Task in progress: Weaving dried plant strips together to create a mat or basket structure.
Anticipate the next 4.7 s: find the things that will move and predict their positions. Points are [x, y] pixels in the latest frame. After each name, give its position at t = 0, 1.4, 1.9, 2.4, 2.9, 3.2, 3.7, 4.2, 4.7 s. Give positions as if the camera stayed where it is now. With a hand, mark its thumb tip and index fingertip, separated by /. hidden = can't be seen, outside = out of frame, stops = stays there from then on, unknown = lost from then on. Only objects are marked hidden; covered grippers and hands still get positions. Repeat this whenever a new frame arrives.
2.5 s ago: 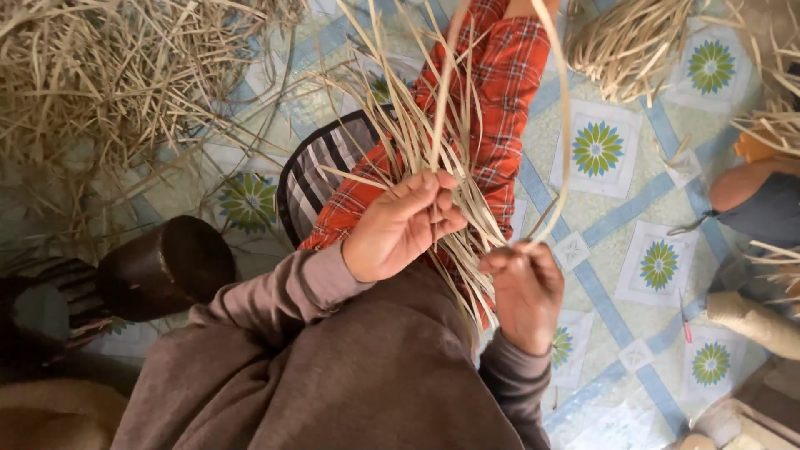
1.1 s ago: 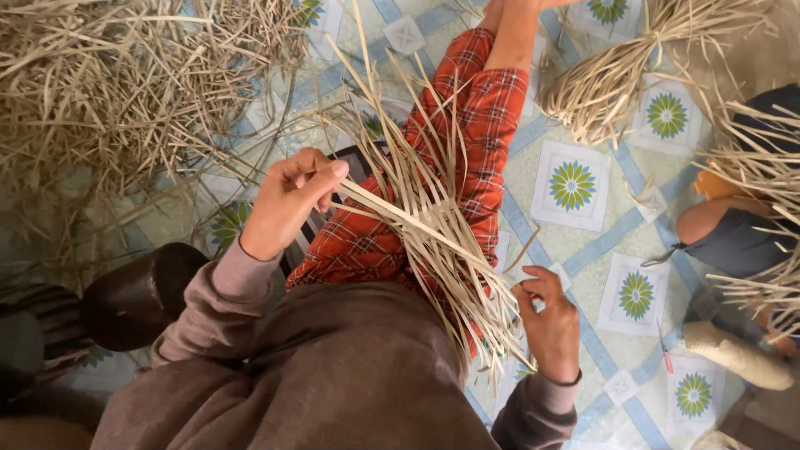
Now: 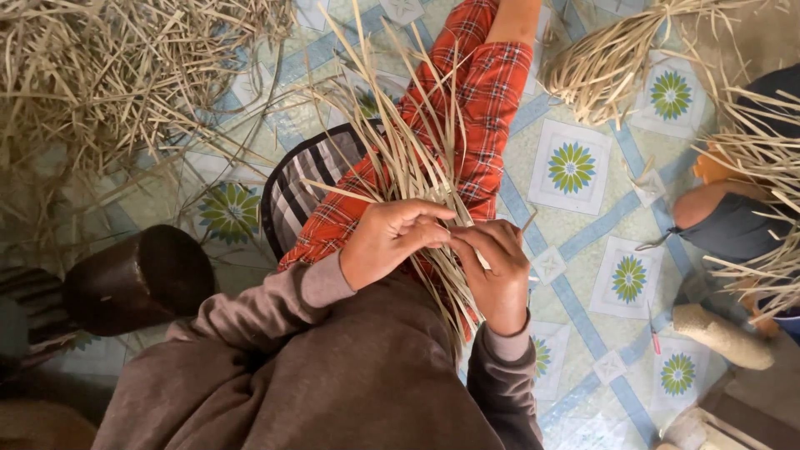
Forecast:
long dried plant strip: [452, 228] [360, 239] [350, 227] [399, 282] [379, 184] [448, 182] [433, 260] [386, 236] [426, 291]
left hand: [442, 233]/[454, 212] [401, 221]/[403, 226] [386, 208]/[388, 208] [445, 261]/[439, 268] [346, 188]/[364, 194] [387, 204]/[392, 207] [424, 250]/[421, 256] [289, 153]/[299, 165] [424, 300]/[427, 288]
right hand: [452, 236]/[453, 231] [545, 226]/[537, 228] [611, 251]/[614, 239] [460, 251]/[449, 247] [564, 199]/[557, 205] [516, 227]/[511, 224] [450, 269]/[444, 268] [481, 317]/[477, 322] [439, 298]/[436, 309]

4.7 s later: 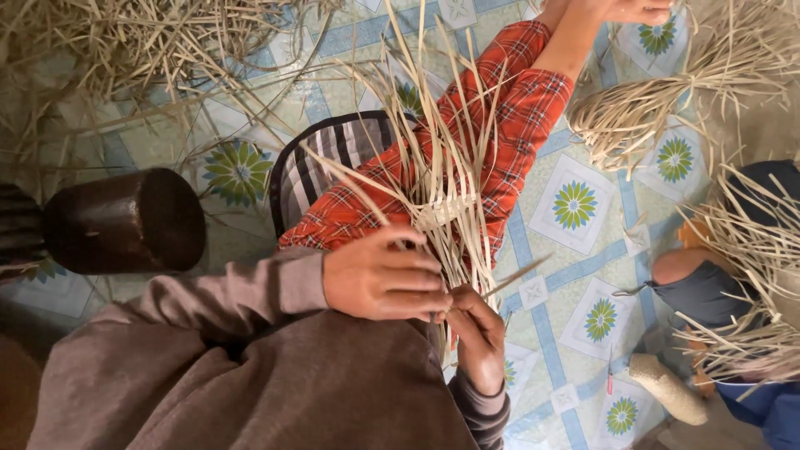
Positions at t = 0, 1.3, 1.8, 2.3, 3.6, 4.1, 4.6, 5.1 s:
long dried plant strip: [440, 300] [613, 419] hidden hidden [498, 309] [505, 279] [482, 236] [484, 229]
left hand: [439, 309]/[446, 298] [420, 184]/[409, 192] [433, 204]/[426, 202] [451, 203]/[433, 199] [440, 202]/[440, 163] [477, 172]/[475, 179] [436, 76]/[432, 79] [403, 128]/[386, 96]
right hand: [449, 309]/[444, 319] outside/[652, 441] unknown

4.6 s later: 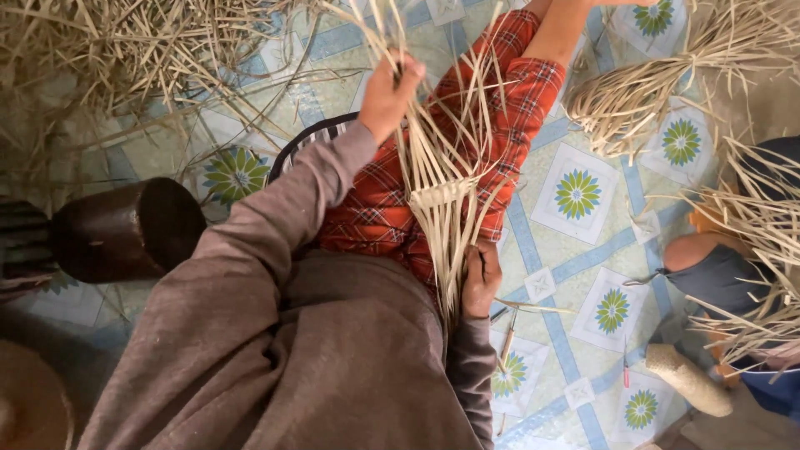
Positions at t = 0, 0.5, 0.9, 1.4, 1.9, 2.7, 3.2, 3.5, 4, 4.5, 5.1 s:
long dried plant strip: [481, 225] [483, 218] [484, 217] [485, 216] [485, 216] [484, 216] [509, 231] [521, 232] [496, 206] [463, 181] [384, 149]
left hand: [425, 67]/[421, 70] [394, 120]/[375, 89] [417, 191]/[411, 183] [424, 190]/[412, 175] [442, 183]/[432, 164] [473, 168]/[466, 160] [469, 188]/[439, 189] [457, 195]/[441, 193] [440, 163]/[426, 189] [454, 174]/[458, 165] [268, 104]/[252, 104]
right hand: [475, 249]/[469, 248] [476, 246]/[470, 245] [479, 244]/[473, 242] [478, 244]/[472, 244] [477, 243]/[470, 244] [476, 243]/[469, 246] [495, 259]/[486, 262] [517, 261]/[504, 263] [507, 205]/[501, 204] [478, 185]/[474, 184] [502, 187]/[501, 186]

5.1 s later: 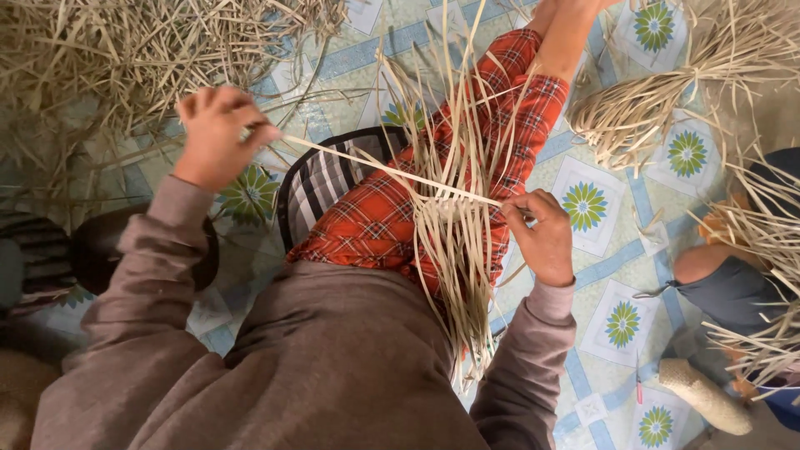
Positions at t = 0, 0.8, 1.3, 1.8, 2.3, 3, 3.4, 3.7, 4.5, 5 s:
long dried plant strip: [390, 170] [451, 196] [442, 196] [451, 196] [456, 200] [475, 199] [495, 200] [466, 201] [454, 201] [450, 205]
left hand: [279, 128]/[263, 128] [442, 191]/[438, 194] [438, 180]/[438, 190] [457, 191]/[439, 204] [453, 202]/[440, 208] [436, 198]/[435, 194] [449, 199]/[433, 190] [448, 199]/[448, 196] [444, 208]/[434, 212] [449, 206]/[435, 223]
right hand: [506, 206]/[505, 206] [475, 199]/[473, 201] [471, 199]/[469, 200] [469, 199]/[468, 199] [467, 201]/[466, 203] [630, 202]/[638, 204] [688, 207]/[685, 200] [489, 216]/[498, 191] [456, 203]/[462, 204] [459, 226]/[454, 218]

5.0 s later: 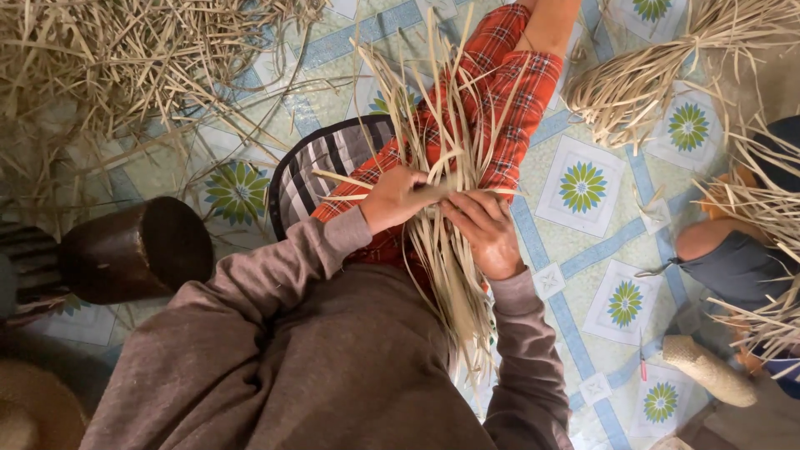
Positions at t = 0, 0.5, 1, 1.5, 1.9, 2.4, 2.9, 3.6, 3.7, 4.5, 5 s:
long dried plant strip: [440, 193] [439, 189] [440, 189] [441, 192] [442, 191] [444, 194] [448, 191] [448, 192] [448, 191] [452, 197] [458, 196]
left hand: [439, 193]/[426, 211] [441, 197]/[442, 195] [440, 191]/[442, 191] [440, 195]/[439, 197] [447, 199]/[447, 199] [453, 202]/[456, 200] [456, 191]/[462, 190] [457, 202]/[448, 209] [455, 204]/[445, 208] [459, 195]/[458, 195] [465, 193]/[466, 191]
right hand: [449, 213]/[444, 206] [453, 184]/[459, 173] [447, 210]/[448, 204] [451, 213]/[450, 206] [456, 191]/[463, 178] [469, 204]/[467, 202] [461, 213]/[458, 207] [469, 194]/[466, 191] [466, 192]/[467, 188] [462, 210]/[462, 211] [465, 216]/[463, 214]

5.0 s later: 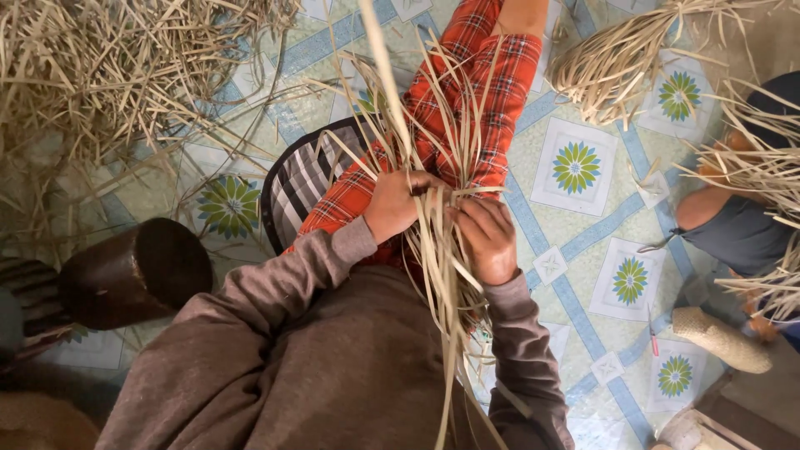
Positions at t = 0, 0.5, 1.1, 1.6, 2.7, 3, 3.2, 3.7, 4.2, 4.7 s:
left hand: [450, 188]/[452, 185] [451, 198]/[446, 197] [446, 189]/[446, 191] [439, 184]/[428, 187] [452, 196]/[444, 190] [438, 157]/[440, 158] [392, 62]/[386, 64] [427, 207]/[393, 207] [439, 178]/[400, 197] [403, 204]/[398, 200]
right hand: [453, 210]/[451, 209] [455, 183]/[456, 180] [450, 222]/[446, 221] [455, 280]/[454, 271] [436, 219]/[446, 210] [428, 223]/[434, 226] [428, 228]/[429, 226] [422, 228]/[428, 226] [476, 334]/[477, 335] [445, 260]/[441, 253]

